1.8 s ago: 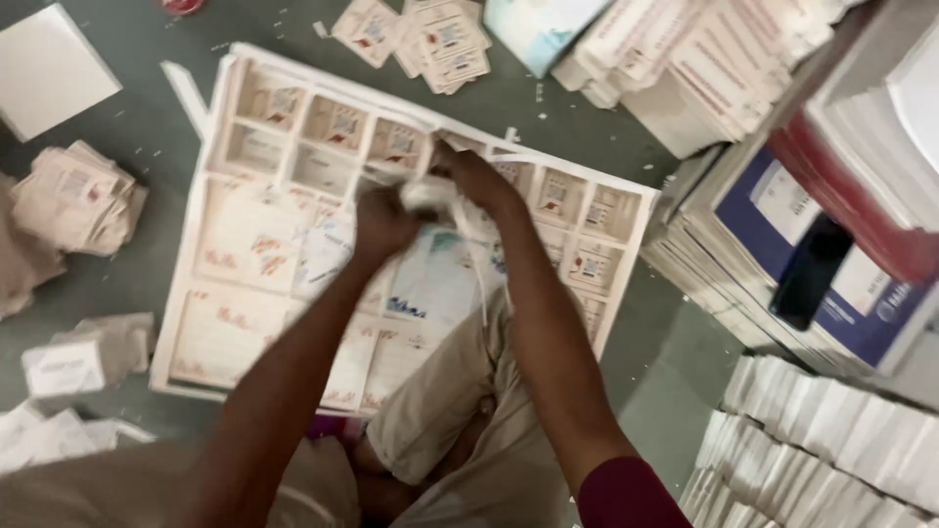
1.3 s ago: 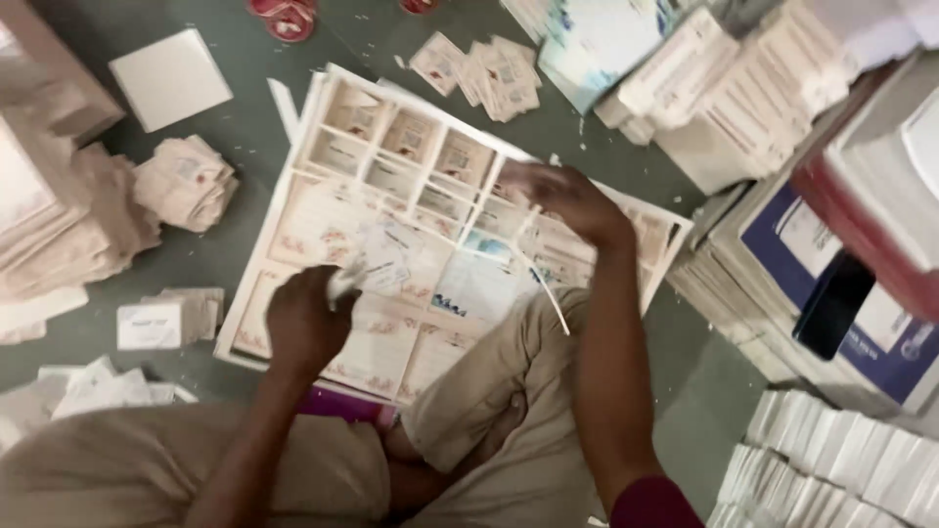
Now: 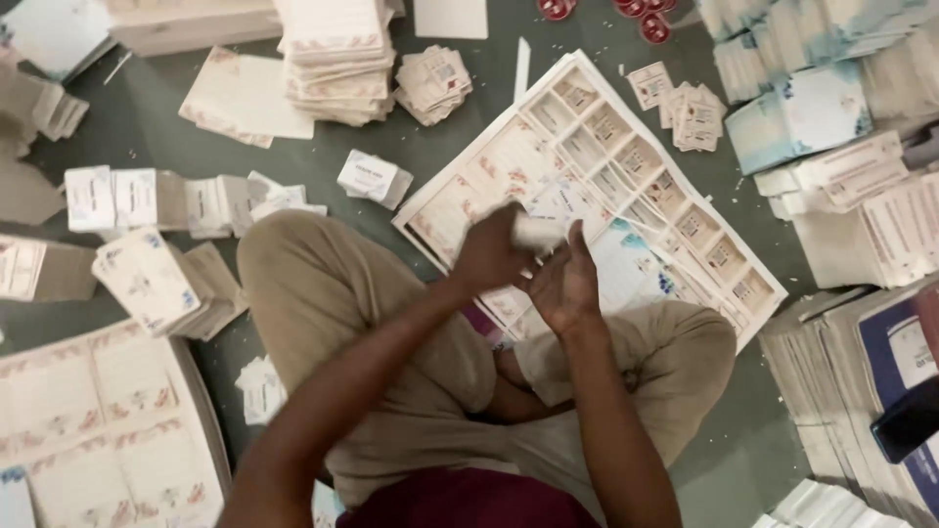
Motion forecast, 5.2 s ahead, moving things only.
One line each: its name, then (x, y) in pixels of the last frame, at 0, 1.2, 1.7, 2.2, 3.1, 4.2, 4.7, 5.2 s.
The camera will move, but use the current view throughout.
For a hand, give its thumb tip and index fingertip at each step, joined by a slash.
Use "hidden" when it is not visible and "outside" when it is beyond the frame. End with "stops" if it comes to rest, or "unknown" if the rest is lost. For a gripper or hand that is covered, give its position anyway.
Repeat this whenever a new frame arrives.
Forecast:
small bunch of thank-you cards: (540, 232) (365, 160) hidden hidden hidden hidden hidden hidden
tall stack of thank-you cards: (374, 179) (372, 185) (338, 168) (341, 158) (304, 149) (308, 153) (222, 136) (180, 195)
small pile of thank-you cards: (282, 198) (282, 198) (282, 198) (282, 198) (275, 206) (273, 196) (307, 203) (306, 231)
left hand: (534, 252)/(522, 210) (366, 176)/(372, 175) (353, 175)/(320, 116) (351, 183)/(320, 119) (289, 242)/(265, 227) (288, 168)/(299, 165) (271, 204)/(273, 196) (302, 263)/(269, 249)
right hand: (576, 222)/(538, 220) (375, 168)/(382, 164) (334, 206)/(334, 116) (335, 183)/(331, 120) (298, 169)/(311, 128) (305, 137)/(291, 139) (232, 116)/(226, 115) (173, 182)/(194, 197)

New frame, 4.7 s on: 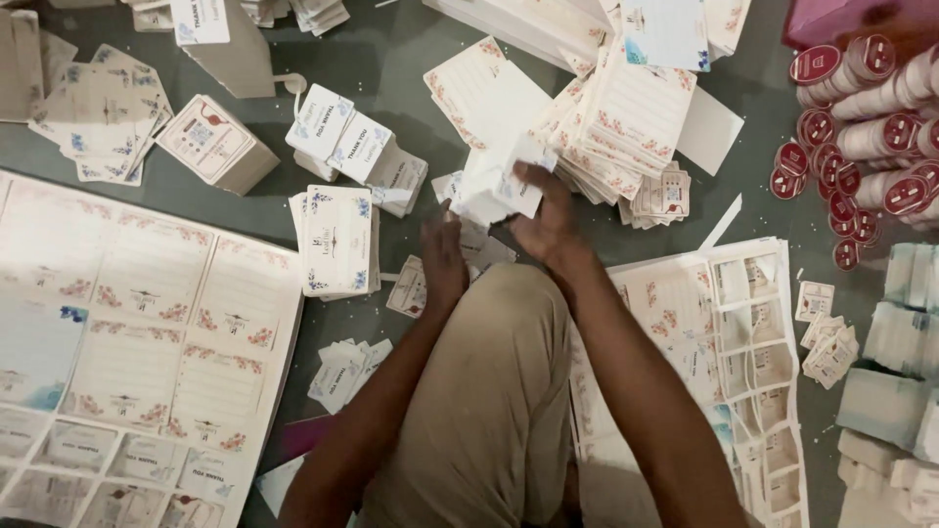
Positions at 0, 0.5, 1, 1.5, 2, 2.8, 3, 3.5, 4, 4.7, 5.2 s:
tall stack of thank-you cards: (502, 179) (415, 187) (394, 180) stops
small pile of thank-you cards: (477, 242) (462, 267) (460, 263) (473, 255) (456, 223) (476, 239) (494, 230) (490, 236) (494, 232) (481, 232) (486, 229)
left hand: (455, 228)/(453, 216) (443, 294)/(423, 263) (472, 287)/(422, 247) (484, 267)/(434, 232) (483, 264)/(440, 220) (486, 259)/(464, 223) (486, 248)/(480, 221) (476, 251)/(482, 219) (480, 244)/(482, 226) (479, 244)/(469, 214) (472, 251)/(473, 228)
right hand: (522, 169)/(500, 151) (409, 169)/(399, 180) (388, 165)/(382, 169) (437, 150)/(432, 172) (485, 251)/(456, 187) (482, 253)/(479, 215) (505, 244)/(498, 207) (500, 224)/(498, 218) (507, 227)/(517, 205) (491, 228)/(494, 203) (470, 239)/(489, 201)

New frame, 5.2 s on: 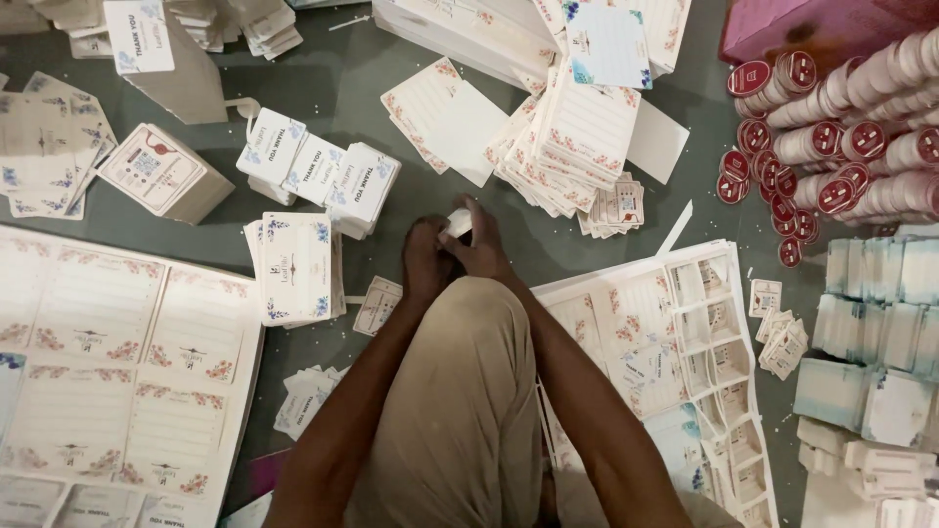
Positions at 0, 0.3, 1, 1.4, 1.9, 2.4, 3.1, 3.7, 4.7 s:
stack of large die-cut printed sheets: (653, 381) (653, 381) (653, 381) (653, 381) (653, 381) (653, 381) (653, 381) (625, 381) (617, 380)
left hand: (444, 247)/(444, 224) (439, 243)/(422, 215) (434, 325)/(425, 319) (680, 447)/(682, 412) (661, 408)/(682, 373) (651, 434)/(665, 412) (652, 337)/(654, 312) (657, 298)/(650, 271) (687, 287)/(664, 283)
right hand: (443, 235)/(460, 196) (457, 228)/(460, 210) (503, 216)/(502, 210) (734, 421)/(733, 415) (736, 443)/(732, 435) outside (771, 515)/(782, 506) (668, 308)/(696, 294) (699, 283)/(676, 301)

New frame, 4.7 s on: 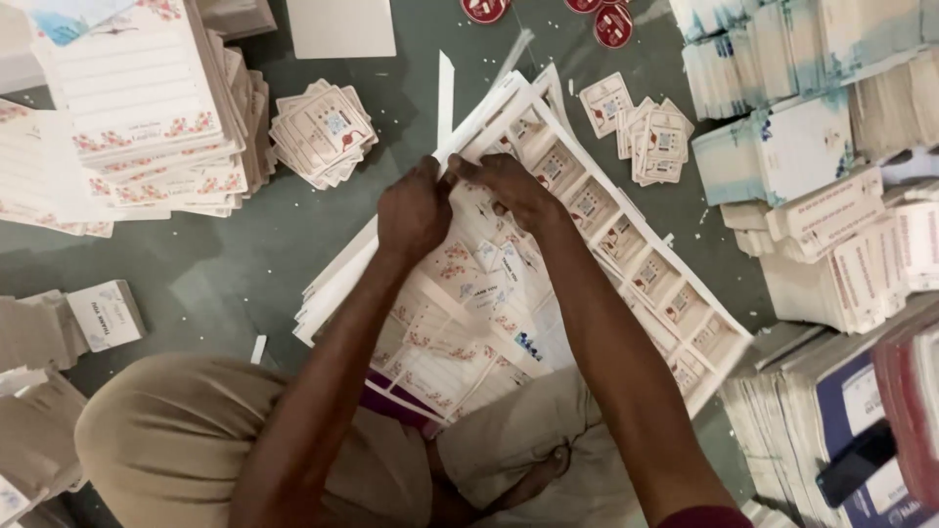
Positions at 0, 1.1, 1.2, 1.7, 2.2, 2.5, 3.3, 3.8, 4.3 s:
bunch of floral note cards: (462, 227) (460, 212) (464, 215) (458, 201) (429, 192) (455, 203) (443, 40) (420, 41) (420, 41)
left hand: (450, 168)/(432, 176) (474, 207)/(447, 170) (473, 207)/(448, 176) (469, 206)/(442, 170) (443, 196)/(421, 155) (448, 201)/(432, 175) (456, 231)/(437, 221) (475, 253)/(455, 230) (482, 273)/(469, 237)
right hand: (451, 159)/(464, 185) (435, 147)/(463, 173) (439, 146)/(467, 173) (506, 135)/(500, 118) (489, 233)/(525, 186) (488, 233)/(518, 189) (460, 70)/(474, 41) (492, 111)/(511, 78) (544, 279)/(563, 257)

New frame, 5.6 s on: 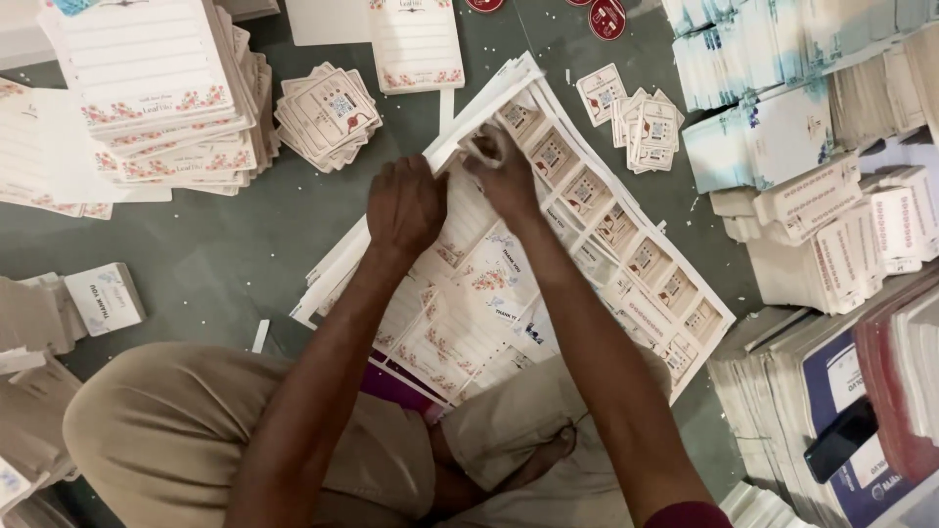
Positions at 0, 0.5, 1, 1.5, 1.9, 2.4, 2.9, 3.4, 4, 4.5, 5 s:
bunch of floral note cards: hidden (436, 168) (437, 165) (442, 162) (495, 211) (409, 12) (388, 41) stops
bunch of floral note cards: hidden hidden hidden hidden hidden hidden hidden hidden (429, 171) (426, 169) (492, 206)
left hand: (441, 179)/(419, 171) (448, 179)/(426, 173) (449, 179)/(432, 178) (459, 165)/(431, 145) (485, 251)/(486, 216) (407, 8)/outside (417, 205)/(400, 186) (421, 196)/(409, 181) (437, 195)/(418, 171) (441, 184)/(417, 161) (480, 241)/(483, 221)
right hand: (461, 157)/(482, 127) (445, 153)/(449, 153) (459, 152)/(467, 154) (459, 156)/(456, 148) (456, 150)/(450, 158) (469, 152)/(454, 145) (462, 177)/(468, 139) (458, 183)/(481, 146) (457, 162)/(460, 160) (450, 160)/(453, 151) (453, 152)/(449, 164)

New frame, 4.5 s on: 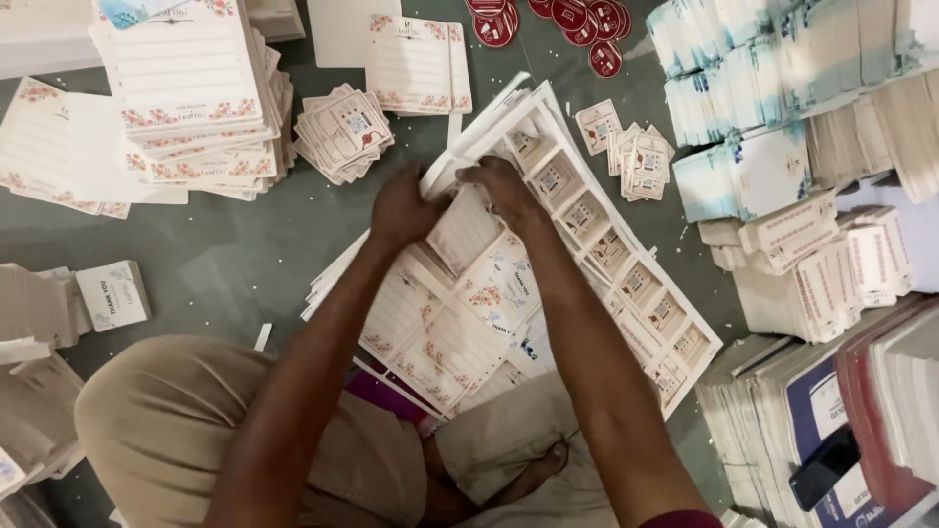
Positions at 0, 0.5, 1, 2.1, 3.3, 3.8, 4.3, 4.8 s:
bunch of floral note cards: (439, 179) (498, 216) (432, 55) (408, 64) hidden hidden hidden hidden
bunch of floral note cards: hidden hidden hidden (434, 181) (420, 47) (414, 59) stops
left hand: (452, 194)/(430, 172) (485, 249)/(488, 230) (423, 48)/(389, 31) (438, 203)/(418, 185) (415, 61)/(387, 44) (435, 213)/(415, 185) (425, 201)/(419, 191) (437, 195)/(423, 181)
right hand: (460, 173)/(462, 166) (462, 167)/(457, 178) (470, 170)/(464, 164) (465, 179)/(465, 169) (467, 165)/(461, 167) (465, 180)/(464, 160) (470, 186)/(485, 154) (462, 173)/(469, 166)

